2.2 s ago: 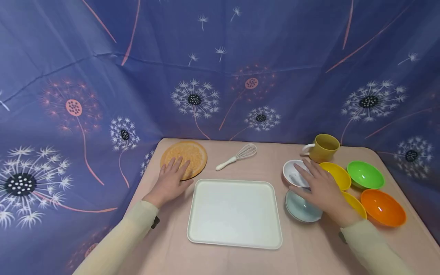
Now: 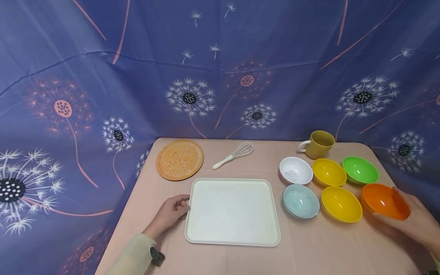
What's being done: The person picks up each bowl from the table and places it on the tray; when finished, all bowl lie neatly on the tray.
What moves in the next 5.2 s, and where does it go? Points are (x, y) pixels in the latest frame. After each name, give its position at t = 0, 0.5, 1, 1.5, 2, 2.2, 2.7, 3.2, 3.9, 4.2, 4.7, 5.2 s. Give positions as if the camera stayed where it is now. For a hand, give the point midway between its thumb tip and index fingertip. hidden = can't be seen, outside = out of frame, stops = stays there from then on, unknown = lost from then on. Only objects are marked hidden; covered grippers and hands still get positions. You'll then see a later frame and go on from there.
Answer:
orange bowl: (385, 202) (351, 183) (281, 176) (229, 187) (210, 186) (206, 185) (200, 184) stops
right hand: (396, 200) (358, 182) (286, 175) (234, 186) (214, 186) (210, 185) (204, 184) (206, 183) (274, 161) (309, 158) (363, 164) (372, 170)

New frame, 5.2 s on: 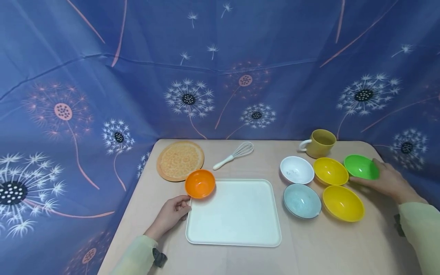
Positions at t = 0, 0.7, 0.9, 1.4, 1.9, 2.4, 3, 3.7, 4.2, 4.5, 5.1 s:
green bowl: (362, 168) (364, 168) (369, 166) (360, 158) (316, 158) (266, 175) (222, 212) (201, 223) (194, 227) stops
right hand: (374, 169) (378, 170) (383, 169) (370, 158) (322, 159) (272, 176) (227, 213) (205, 225) (199, 228) (198, 228) (235, 203)

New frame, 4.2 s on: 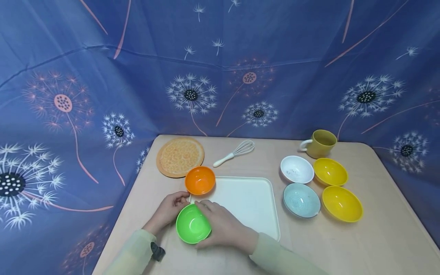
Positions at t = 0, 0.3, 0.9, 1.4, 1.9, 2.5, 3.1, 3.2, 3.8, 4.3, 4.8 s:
yellow bowl: (342, 204) (342, 204) (342, 204) (342, 204) (342, 204) (342, 203) (347, 200) (346, 198) (305, 180) (255, 182) (235, 184)
right hand: (199, 225) (198, 226) (236, 201) (307, 185) (350, 199) (346, 203) (353, 199) (353, 196) (308, 178) (259, 181) (237, 184)

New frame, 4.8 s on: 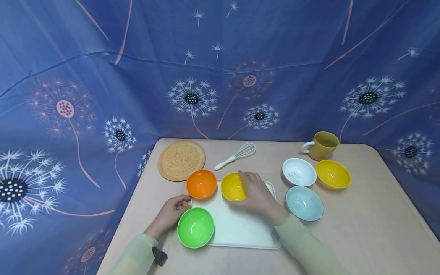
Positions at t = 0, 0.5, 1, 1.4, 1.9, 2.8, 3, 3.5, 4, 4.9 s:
yellow bowl: (333, 174) (333, 174) (333, 174) (333, 174) (333, 174) (332, 173) (333, 173) (330, 170) (288, 185) (238, 223)
right hand: (238, 187) (233, 185) (241, 183) (281, 169) (330, 168) (338, 174) (340, 174) (336, 169) (291, 186) (239, 226)

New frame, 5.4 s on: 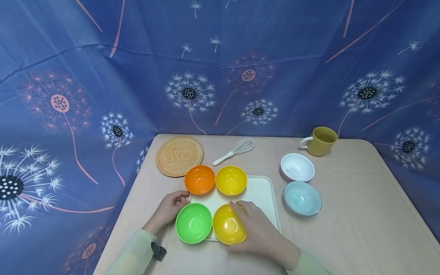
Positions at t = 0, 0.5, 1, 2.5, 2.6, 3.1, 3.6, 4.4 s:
light blue bowl: (302, 198) (302, 198) (302, 198) (301, 197) (301, 198) (296, 202) (275, 213) (273, 225)
right hand: (232, 227) (232, 230) (262, 205) (305, 198) (305, 198) (299, 201) (279, 213) (274, 227)

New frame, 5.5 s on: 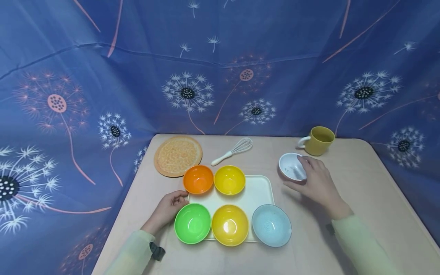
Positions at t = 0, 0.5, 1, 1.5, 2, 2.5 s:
white bowl: (294, 167) (293, 166) (293, 166) (293, 165) (282, 168) (264, 179)
right hand: (297, 171) (299, 166) (299, 167) (298, 166) (288, 169) (269, 180)

